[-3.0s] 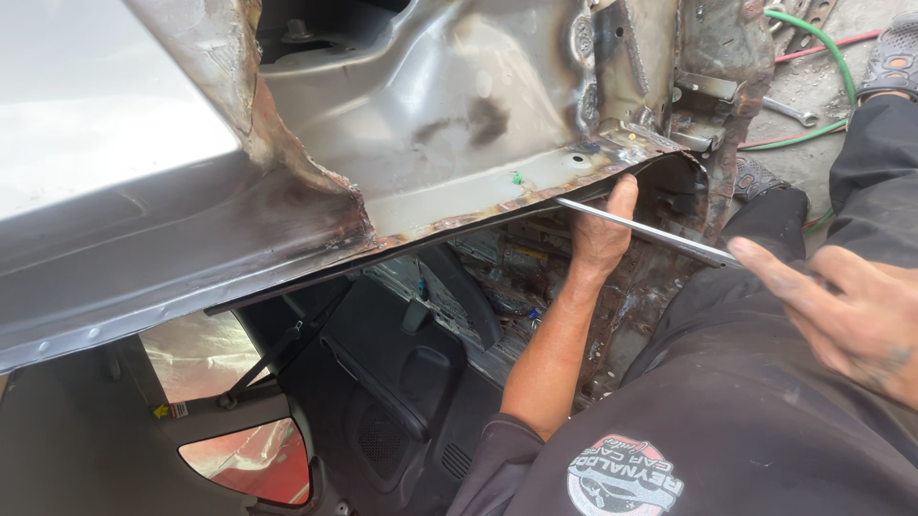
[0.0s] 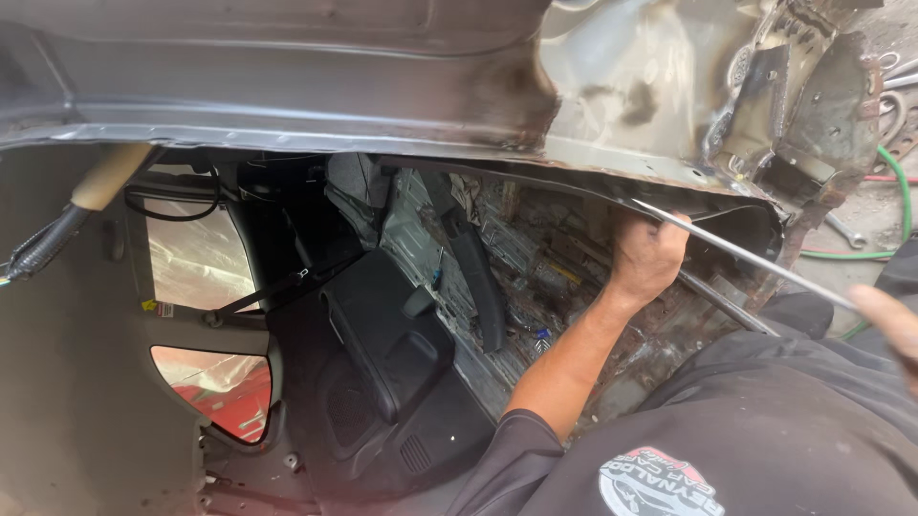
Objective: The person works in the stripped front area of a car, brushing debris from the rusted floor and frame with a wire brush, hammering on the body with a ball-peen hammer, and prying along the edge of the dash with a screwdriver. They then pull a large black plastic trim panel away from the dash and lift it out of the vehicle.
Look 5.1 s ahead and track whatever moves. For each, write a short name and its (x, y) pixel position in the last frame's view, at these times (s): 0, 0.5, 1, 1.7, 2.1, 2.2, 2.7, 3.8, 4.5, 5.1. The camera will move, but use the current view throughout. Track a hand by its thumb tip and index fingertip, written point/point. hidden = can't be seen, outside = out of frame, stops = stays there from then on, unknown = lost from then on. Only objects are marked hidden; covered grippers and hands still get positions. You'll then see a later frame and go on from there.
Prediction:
long flathead screwdriver: (775, 268) (684, 239) (665, 220) (689, 244) (698, 234) (761, 241) (752, 221) (678, 221) (818, 280) (801, 242)
large black plastic trim panel: (559, 183) (553, 161) (557, 197) (559, 180) (535, 184) (519, 188) (515, 162) (598, 174) (535, 216) (538, 209)
left hand: (679, 213)/(673, 224) (683, 211)/(676, 221) (676, 223)/(684, 224) (695, 218)/(689, 237) (697, 215)/(696, 245) (692, 220)/(692, 247) (666, 225)/(667, 226) (631, 245)/(623, 222) (576, 284)/(550, 240) (566, 287)/(535, 240)
right hand: (843, 322)/(822, 271) (765, 329)/(738, 255) (758, 304)/(700, 229) (822, 320)/(752, 264) (855, 283)/(810, 228) (900, 302)/(866, 246) (764, 258)/(766, 229) (696, 261)/(707, 260) (812, 317)/(810, 309) (818, 305)/(813, 285)

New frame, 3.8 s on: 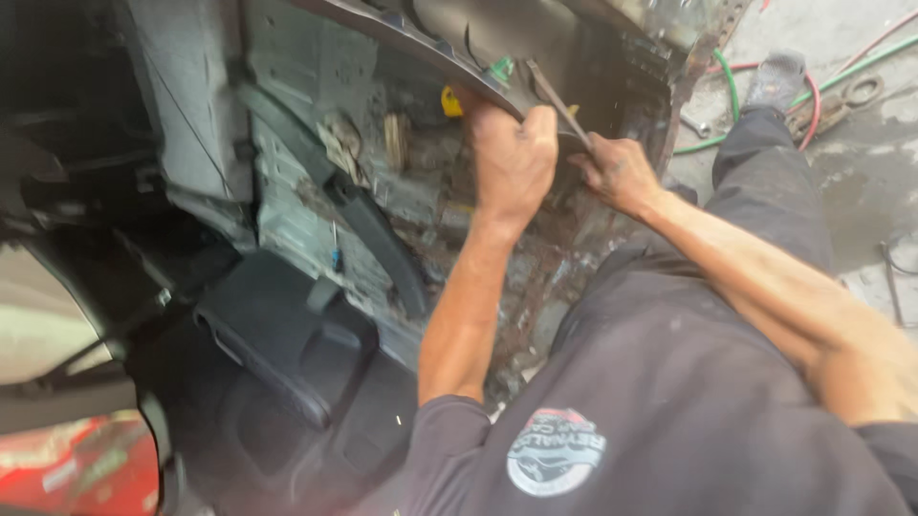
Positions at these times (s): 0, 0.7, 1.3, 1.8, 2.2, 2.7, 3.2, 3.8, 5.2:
long flathead screwdriver: (565, 113) (693, 146) (675, 109) (545, 131) (397, 158) (361, 156) (342, 303) (289, 341) (545, 149)
large black plastic trim panel: (480, 36) (419, 113) (421, 99) (331, 42) (316, 24) (327, 90) (251, 134) (278, 220) (368, 239)
left hand: (534, 118)/(520, 92) (484, 186)/(444, 139) (475, 192)/(427, 142) (526, 166)/(451, 127) (514, 170)/(490, 142) (473, 209)/(445, 179) (465, 231)/(444, 220) (388, 288)/(394, 285) (513, 317)/(508, 315)
right hand: (591, 151)/(600, 147) (695, 182)/(691, 177) (701, 164)/(692, 149) (523, 146)/(507, 66) (397, 142)/(391, 100) (379, 168)/(348, 136) (349, 274)/(301, 247) (327, 314)/(272, 294) (543, 204)/(561, 179)

